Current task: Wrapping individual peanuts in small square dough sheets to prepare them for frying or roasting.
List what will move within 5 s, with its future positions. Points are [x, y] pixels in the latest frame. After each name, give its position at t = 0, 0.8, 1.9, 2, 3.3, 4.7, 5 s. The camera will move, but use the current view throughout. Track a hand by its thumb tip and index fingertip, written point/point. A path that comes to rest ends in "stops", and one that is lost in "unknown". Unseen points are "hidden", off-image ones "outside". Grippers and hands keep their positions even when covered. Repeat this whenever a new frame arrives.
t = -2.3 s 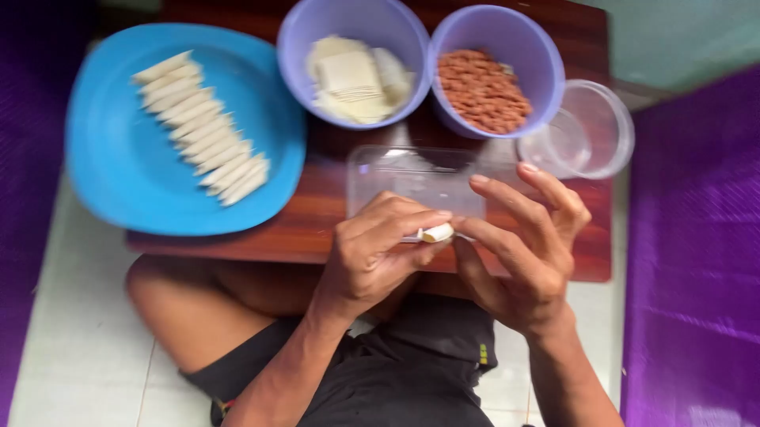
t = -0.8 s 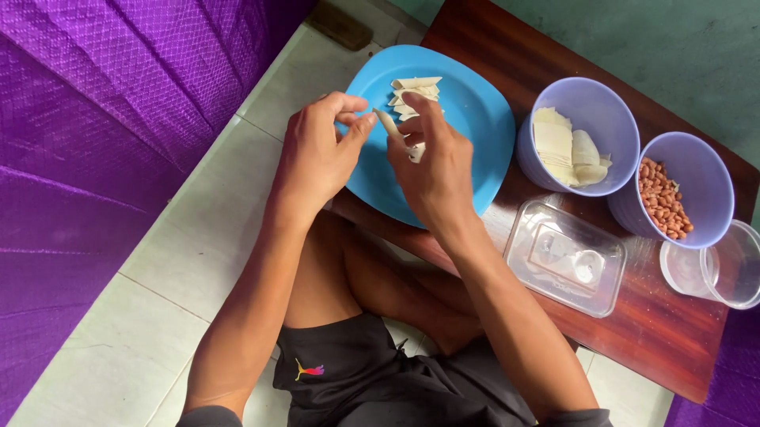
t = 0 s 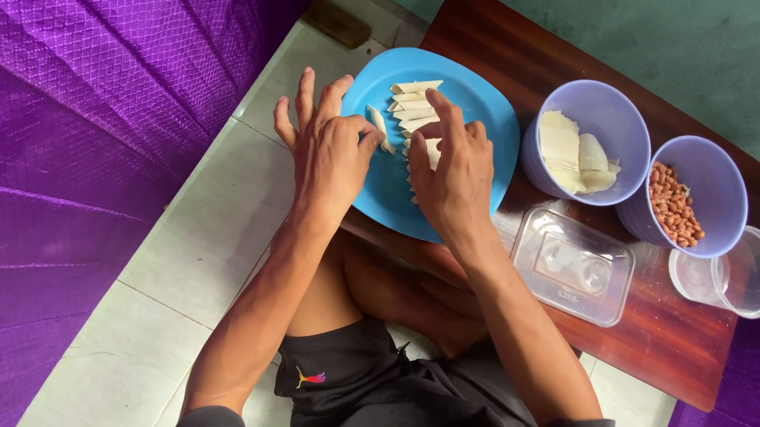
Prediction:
rolled dough wrap: [380, 128] [385, 128] [404, 137] stops
left hand: [378, 133]/[370, 139] [378, 135]/[371, 134] [405, 140]/[400, 129] [466, 153]/[462, 140] [570, 160]/[566, 172] [609, 305]/[644, 281] [596, 296]/[604, 289]
right hand: [419, 141]/[427, 94] [418, 143]/[424, 106] [481, 196]/[491, 189] [537, 213]/[547, 220] [722, 245]/[714, 210] [607, 319]/[659, 282] [605, 311]/[651, 275]

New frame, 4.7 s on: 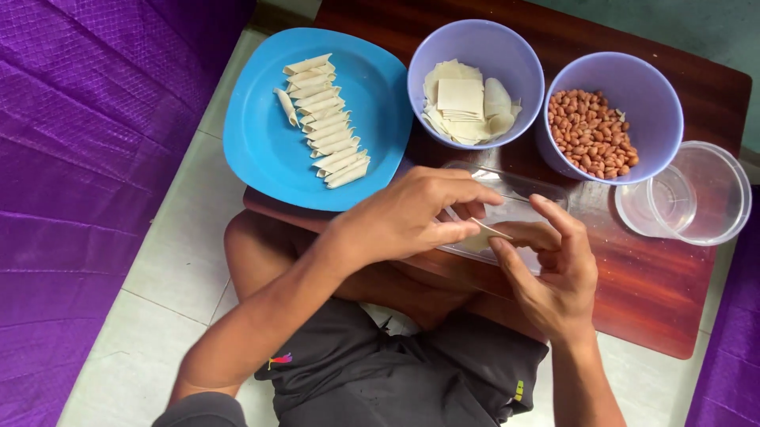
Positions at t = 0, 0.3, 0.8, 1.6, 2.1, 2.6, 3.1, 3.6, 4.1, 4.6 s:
small square dough sheet: [488, 229] [509, 223] [512, 206] [519, 239] [516, 252] [518, 245] [522, 248] [546, 239] stops
left hand: [466, 232]/[497, 200] [484, 229]/[492, 220] [489, 234]/[504, 202] [498, 257]/[505, 212] [493, 266]/[505, 212] [492, 264]/[508, 207] [495, 269]/[514, 212] [506, 272]/[528, 213] [593, 355]/[674, 309] [597, 348]/[673, 319]
right hand: [495, 251]/[535, 200] [506, 244]/[532, 196] [498, 229]/[536, 180] [501, 241]/[543, 190] [561, 267]/[588, 239] [559, 261]/[576, 229] [564, 265]/[578, 232] [689, 297]/[711, 274] [702, 320]/[720, 311] [725, 345]/[698, 340]

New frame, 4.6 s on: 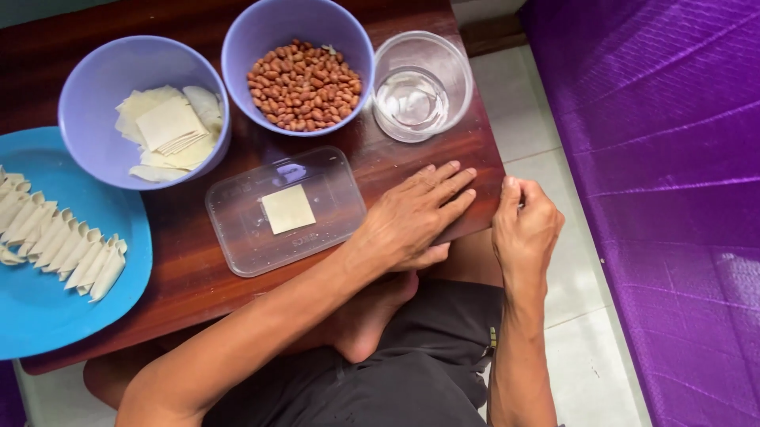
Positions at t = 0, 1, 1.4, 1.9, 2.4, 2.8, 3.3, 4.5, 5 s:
small square dough sheet: [287, 209] [242, 194] [235, 193] [226, 191] [235, 190] [243, 187] [248, 193] [230, 190] [230, 189]
left hand: [442, 248]/[471, 188] [270, 217]/[252, 180] [262, 219]/[246, 186] [276, 239]/[247, 183] [284, 242]/[257, 186] [276, 243]/[248, 187] [263, 222]/[249, 180] [223, 173]/[235, 171] [243, 183]/[239, 167]
right hand: [515, 183]/[503, 189] [262, 202]/[247, 177] [257, 203]/[241, 174] [274, 196]/[252, 156] [278, 196]/[256, 152] [273, 204]/[251, 154] [300, 184]/[289, 124] [274, 182]/[301, 110] [280, 167]/[312, 100]

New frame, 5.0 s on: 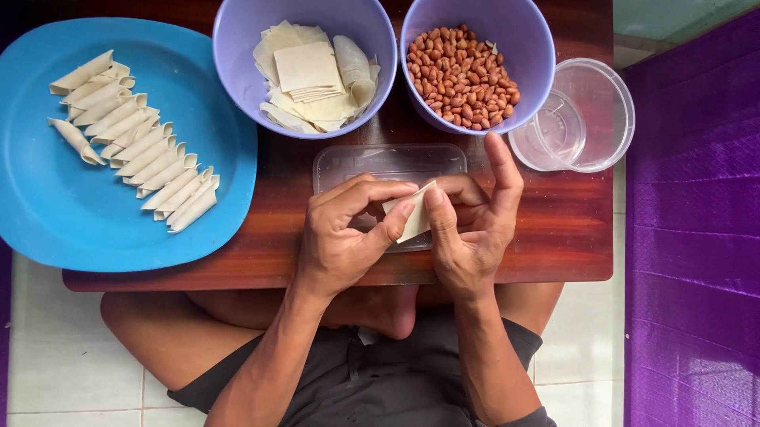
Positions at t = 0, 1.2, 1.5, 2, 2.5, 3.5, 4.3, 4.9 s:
small square dough sheet: [411, 211] [417, 206] [443, 196] [414, 214] [416, 218] [409, 221] [416, 222] [464, 189]
left hand: [418, 206]/[419, 188] [420, 207]/[425, 187] [424, 212]/[418, 179] [418, 206]/[417, 181] [422, 206]/[426, 188] [402, 194]/[405, 201] [419, 207]/[428, 183] [420, 212]/[427, 195]
right hand: [437, 191]/[504, 138] [444, 185]/[514, 134] [471, 178]/[537, 140] [431, 203]/[493, 143] [433, 195]/[500, 141] [410, 211]/[458, 155] [431, 194]/[482, 140] [490, 163]/[552, 130]

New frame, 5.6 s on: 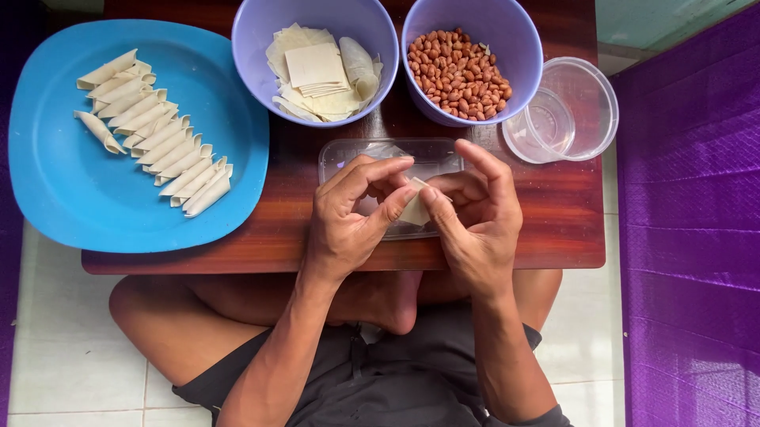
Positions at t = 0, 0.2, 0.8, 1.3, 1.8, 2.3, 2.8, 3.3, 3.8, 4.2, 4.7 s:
small square dough sheet: [413, 204] [415, 206] [418, 207] [441, 181] [411, 203] [408, 202] [408, 204] [390, 190] [381, 193] stops
left hand: [418, 190]/[412, 159] [421, 189]/[422, 166] [421, 194]/[425, 173] [432, 201]/[426, 173] [416, 192]/[404, 200] [400, 194]/[400, 187] [400, 199]/[398, 187] [345, 175]/[355, 188] [376, 230]/[374, 190] [374, 217]/[373, 197] [375, 218]/[373, 200]
right hand: [428, 195]/[467, 143] [429, 193]/[468, 143] [432, 186]/[479, 137] [468, 161]/[521, 130] [436, 188]/[473, 148] [428, 192]/[461, 142] [426, 194]/[462, 146] [397, 185]/[419, 125] [407, 201]/[412, 155] [422, 201]/[410, 155] [423, 201]/[417, 152]

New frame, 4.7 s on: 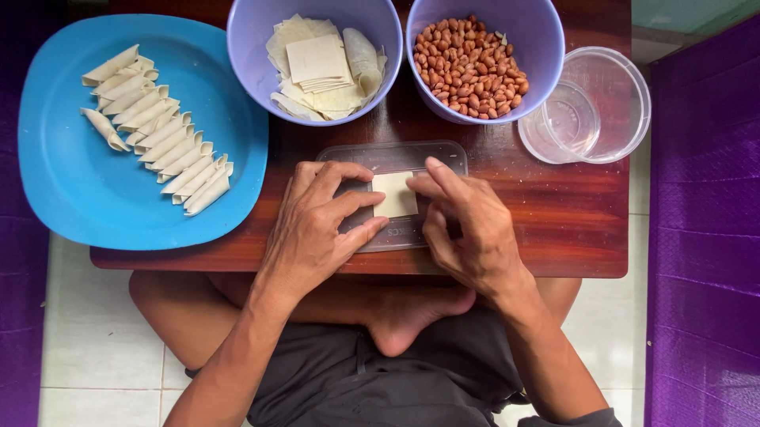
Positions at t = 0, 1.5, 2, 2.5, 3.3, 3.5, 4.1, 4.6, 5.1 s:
left hand: [385, 220]/[384, 201] [411, 253]/[409, 189] [414, 259]/[412, 186] [403, 233]/[401, 177] [397, 219]/[399, 182] [396, 224]/[400, 209] [401, 241]/[402, 212] [409, 223]/[406, 175] [405, 218]/[403, 172]
right hand: [436, 204]/[431, 154] [445, 202]/[458, 160] [442, 203]/[453, 161] stops

